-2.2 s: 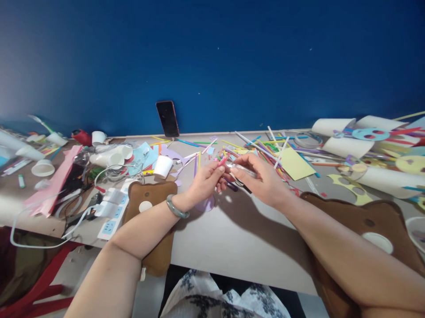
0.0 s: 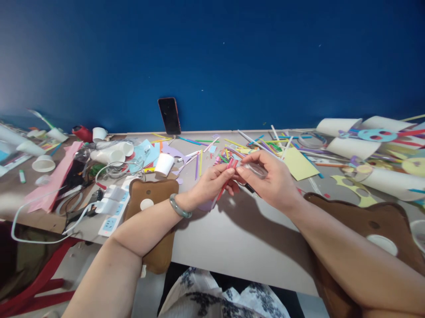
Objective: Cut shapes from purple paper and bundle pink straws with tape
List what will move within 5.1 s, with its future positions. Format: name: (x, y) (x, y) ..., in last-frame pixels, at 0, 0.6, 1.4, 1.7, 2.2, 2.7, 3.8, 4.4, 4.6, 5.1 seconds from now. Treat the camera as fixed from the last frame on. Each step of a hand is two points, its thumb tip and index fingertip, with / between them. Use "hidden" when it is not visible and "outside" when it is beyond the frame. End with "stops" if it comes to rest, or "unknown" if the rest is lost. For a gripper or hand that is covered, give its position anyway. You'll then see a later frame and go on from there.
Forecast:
bundle of pink straws: (223, 184) (222, 186) (225, 190) (227, 192) (228, 193) (226, 194) (223, 188) (218, 185) (217, 184) (223, 183)
roll of clear tape: (252, 170) (253, 169) hidden hidden hidden hidden (246, 172) (246, 164) (248, 166) (243, 172)
left hand: (240, 166)/(240, 176) (241, 168)/(240, 176) (241, 173)/(245, 177) (241, 175)/(247, 180) (243, 179)/(248, 183) (245, 182)/(239, 186) (238, 167)/(231, 177) (228, 162)/(228, 170) stops
right hand: (239, 167)/(244, 164) (239, 166)/(241, 163) (237, 167)/(237, 169) (236, 168)/(236, 171) (235, 170)/(238, 175) (235, 169)/(238, 174) (228, 178)/(229, 157) (246, 170)/(237, 167) (249, 169)/(243, 167) (230, 174)/(241, 176)

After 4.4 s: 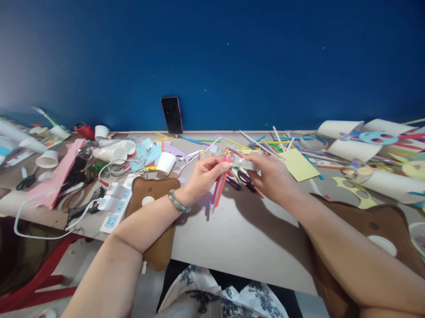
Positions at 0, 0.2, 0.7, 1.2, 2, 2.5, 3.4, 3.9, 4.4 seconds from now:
roll of clear tape: (248, 164) (250, 166) (245, 171) (240, 175) (236, 192) (235, 182) (236, 181) (237, 184) (236, 178)
right hand: (248, 170)/(239, 167) (250, 170)/(245, 167) (232, 174)/(243, 176) (232, 182)/(227, 169) (238, 187)/(222, 178) (235, 182)/(228, 176) (233, 178)/(225, 177) (230, 176)/(229, 177) (229, 177)/(226, 168)

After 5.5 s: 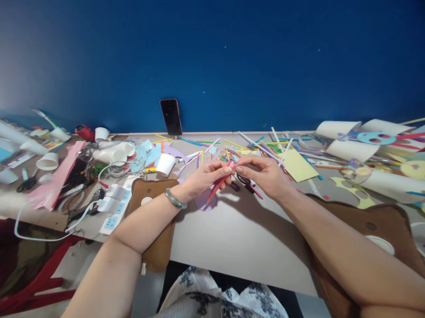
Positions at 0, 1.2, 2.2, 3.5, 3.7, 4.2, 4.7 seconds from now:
bundle of pink straws: (218, 184) (223, 179) (230, 167) (231, 169) (231, 171) (227, 185) (223, 187)
left hand: (234, 166)/(229, 174) (234, 164)/(230, 176) (229, 172)/(236, 163) (234, 169)/(234, 178) (236, 170)/(237, 177) (240, 174)/(242, 180) (237, 170)/(231, 172)

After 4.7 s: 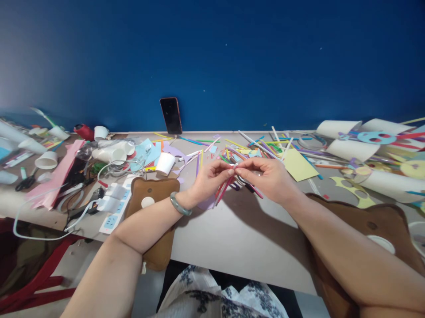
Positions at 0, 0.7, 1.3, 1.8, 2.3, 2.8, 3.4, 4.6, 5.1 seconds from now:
roll of clear tape: hidden hidden hidden (249, 184) hidden hidden (243, 180) (243, 172) (241, 169)
left hand: (238, 169)/(232, 171) (237, 168)/(232, 170) (240, 174)/(230, 173) (239, 174)/(231, 174) (239, 170)/(231, 174) (234, 164)/(232, 167) (238, 169)/(232, 173) (236, 167)/(228, 170) (233, 164)/(223, 170)
right hand: (236, 169)/(235, 171) (235, 169)/(235, 170) (234, 172)/(236, 173) (232, 171)/(236, 173) (233, 170)/(232, 170) (234, 167)/(233, 162) (232, 171)/(236, 170) (234, 174)/(232, 157) (233, 172)/(232, 157)

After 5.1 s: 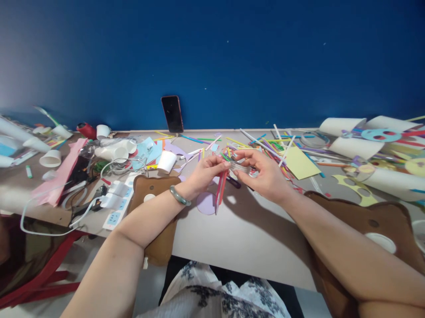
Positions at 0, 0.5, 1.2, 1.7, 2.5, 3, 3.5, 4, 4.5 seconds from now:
bundle of pink straws: (221, 186) (220, 180) (218, 177) (221, 169) (224, 170) (229, 183) (230, 179) (229, 181) (235, 184)
roll of clear tape: (242, 167) (230, 157) (224, 154) (217, 144) (220, 146) (228, 156) (228, 151) (232, 155) (235, 153)
small purple-handled scissors: (234, 182) (234, 182) (229, 180) (233, 167) (229, 160) (237, 162) (234, 168) (232, 171) (234, 167)
left hand: (234, 162)/(224, 167) (223, 154)/(218, 160) (216, 153)/(212, 156) (211, 147)/(209, 150) (212, 148)/(210, 150) (224, 157)/(220, 160) (223, 154)/(218, 158) (226, 157)/(219, 162) (227, 158)/(221, 162)
right hand: (234, 170)/(233, 155) (237, 164)/(242, 163) (231, 180)/(235, 180) (239, 173)/(243, 175) (231, 168)/(233, 174) (227, 164)/(234, 169) (236, 157)/(233, 175) (229, 161)/(232, 177) (231, 158)/(235, 175)

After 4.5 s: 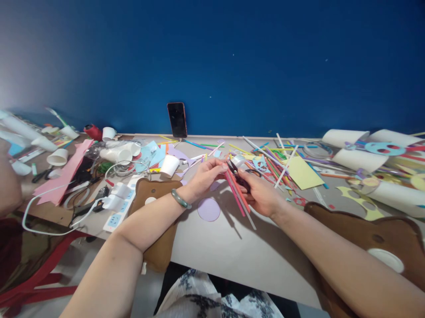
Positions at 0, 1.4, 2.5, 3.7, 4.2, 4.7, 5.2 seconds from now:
bundle of pink straws: (237, 192) (233, 194) (237, 189) (242, 194) (240, 195) (242, 198) (244, 201)
small purple-handled scissors: (238, 175) (256, 169) hidden (243, 172) (265, 158) (259, 159) (259, 165)
left hand: (231, 166)/(224, 169) (229, 166)/(233, 165) (226, 162)/(221, 167) (233, 166)/(228, 170) (236, 170)/(232, 175) (245, 187)/(238, 186) (245, 191)/(239, 189)
right hand: (234, 166)/(237, 182) (243, 168)/(250, 167) unknown

